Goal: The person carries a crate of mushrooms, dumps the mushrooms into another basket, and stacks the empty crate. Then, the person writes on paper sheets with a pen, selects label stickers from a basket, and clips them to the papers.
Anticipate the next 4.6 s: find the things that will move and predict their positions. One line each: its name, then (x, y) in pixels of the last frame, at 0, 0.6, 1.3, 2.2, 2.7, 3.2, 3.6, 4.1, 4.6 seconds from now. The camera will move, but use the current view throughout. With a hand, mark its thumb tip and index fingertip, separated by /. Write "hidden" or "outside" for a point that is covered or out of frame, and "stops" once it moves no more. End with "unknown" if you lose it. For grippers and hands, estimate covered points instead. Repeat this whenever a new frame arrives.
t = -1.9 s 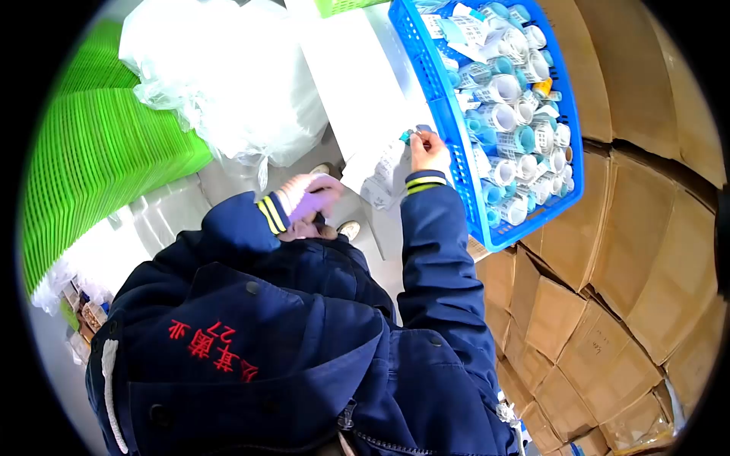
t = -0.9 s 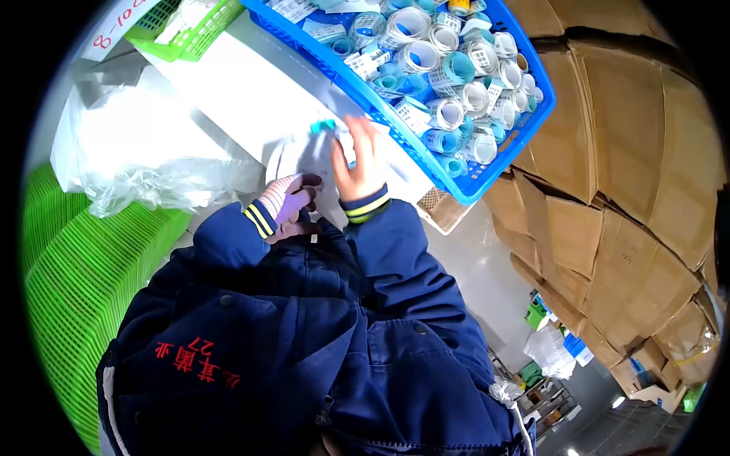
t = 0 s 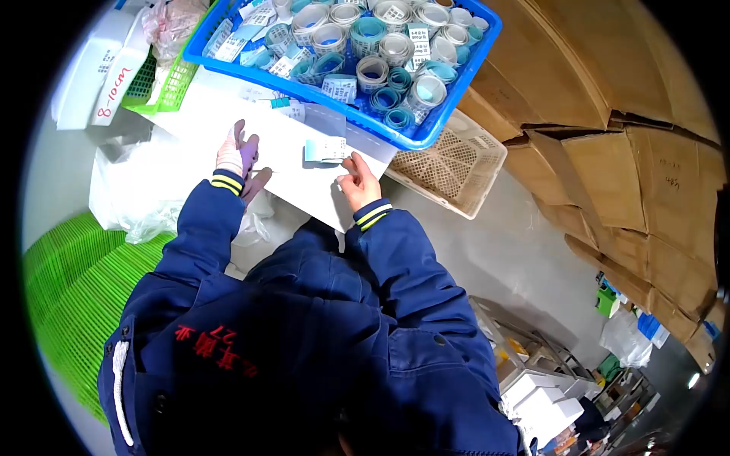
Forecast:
white crate full of mushrooms: hidden hidden (454, 418) (454, 418) (454, 418) (454, 418) (454, 418) (456, 418) (416, 440)
blue roll of label stickers: (324, 150) (342, 143) (447, 381) hidden hidden hidden hidden hidden hidden
left hand: (261, 140)/(247, 123) (339, 138)/(326, 119) (484, 382)/(479, 381) outside outside outside outside (481, 407)/(491, 399) (440, 433)/(444, 423)
right hand: (341, 179)/(354, 154) (358, 190)/(368, 173) (433, 375)/(435, 361) outside outside/(405, 454) outside outside (439, 442)/(439, 441) outside

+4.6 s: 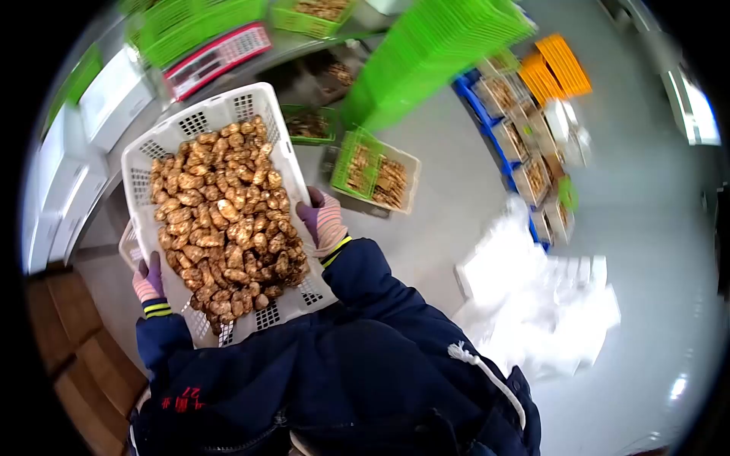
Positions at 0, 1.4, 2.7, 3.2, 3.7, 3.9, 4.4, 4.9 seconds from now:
white crate full of mushrooms: (226, 217) (585, 354) (573, 254) (566, 255) (563, 254) (565, 255) (565, 318) (565, 318)
left hand: (154, 253)/(151, 256) (584, 364)/(580, 363) (577, 234)/(576, 233) (558, 263)/(554, 262) (552, 260)/(550, 260) (556, 261)/(554, 261) (556, 325)/(556, 326) (553, 370)/(550, 369)
right hand: (297, 205)/(298, 189) (590, 356)/(588, 352) (570, 275)/(567, 275) (566, 281)/(564, 281) (561, 283)/(560, 282) (561, 283)/(559, 282) (574, 305)/(570, 304) (570, 347)/(566, 347)

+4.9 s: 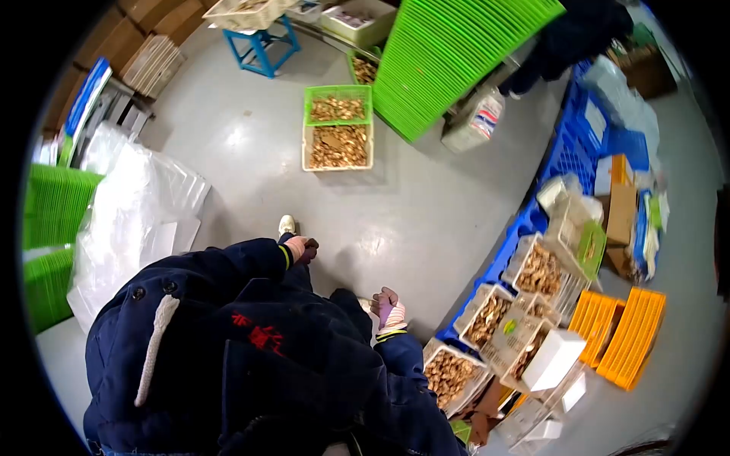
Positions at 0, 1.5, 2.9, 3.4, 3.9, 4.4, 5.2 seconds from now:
beige plastic crate: (248, 11) (248, 11) (318, 100) (317, 104) (308, 90) (305, 84) (305, 74)
small batch of loose mushrooms: hidden (256, 8) (304, 105) (328, 99) (327, 91) (340, 74) (340, 74)
left hand: (313, 252)/(318, 249) (238, 38)/(239, 29) (295, 94)/(296, 96) (277, 124)/(281, 122) (278, 122)/(279, 125) (279, 120)/(279, 124) (280, 103)/(280, 108)
right hand: (383, 293)/(383, 288) (263, 67)/(262, 70) (314, 135)/(328, 140) (323, 128)/(346, 128) (335, 99)/(342, 112) (333, 99)/(339, 110) (326, 99)/(333, 110)

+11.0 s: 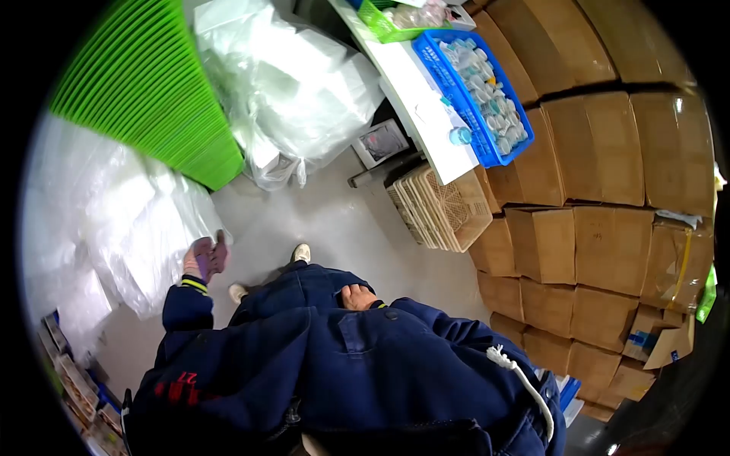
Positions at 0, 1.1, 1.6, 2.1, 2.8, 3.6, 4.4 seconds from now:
red pen: hidden (479, 127) (485, 104) (459, 73) (457, 69) (454, 72) (456, 64)
red pen cap: hidden (475, 128) (478, 100) (448, 66) (428, 69) (431, 69) (432, 60)
left hand: (204, 237)/(211, 243) (448, 62)/(441, 64) (445, 50)/(436, 56) (445, 69)/(439, 66) (429, 69)/(422, 68) (434, 67)/(423, 70) (433, 68)/(432, 62)
right hand: (338, 302)/(343, 290) (489, 121)/(483, 116) (491, 101)/(487, 104) (462, 68)/(456, 68) (457, 67)/(453, 68) (449, 67)/(448, 68) (451, 61)/(449, 62)

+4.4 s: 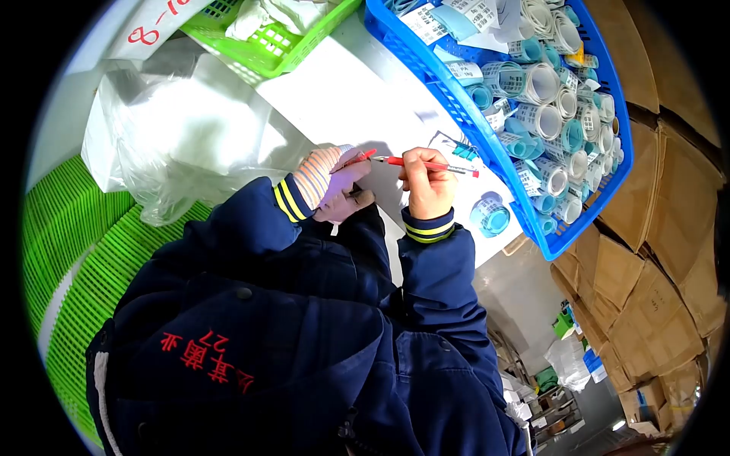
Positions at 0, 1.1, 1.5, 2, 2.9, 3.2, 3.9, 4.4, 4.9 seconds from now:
red pen: (427, 164) (336, 169) (399, 192) hidden hidden hidden hidden hidden hidden
white handwritten paper sheet: (367, 119) (360, 124) (344, 143) (368, 151) (392, 175) (381, 214) (390, 176) (395, 141) (339, 153)
blue and white label strip: hidden hidden hidden hidden hidden hidden hidden (544, 127) outside
left hand: (365, 201)/(361, 172) (296, 158)/(297, 156) (307, 149)/(316, 147) (325, 153)/(336, 151) (334, 211)/(347, 200) (283, 235)/(308, 213) (367, 179)/(376, 169) (367, 147)/(375, 136) (278, 152)/(291, 149)
right hand: (410, 155)/(406, 159) (336, 176)/(338, 169) (384, 210)/(377, 215) (374, 322)/(379, 312) (445, 267)/(478, 229) (432, 262)/(426, 255) (441, 232)/(435, 224) (530, 148)/(526, 139) outside

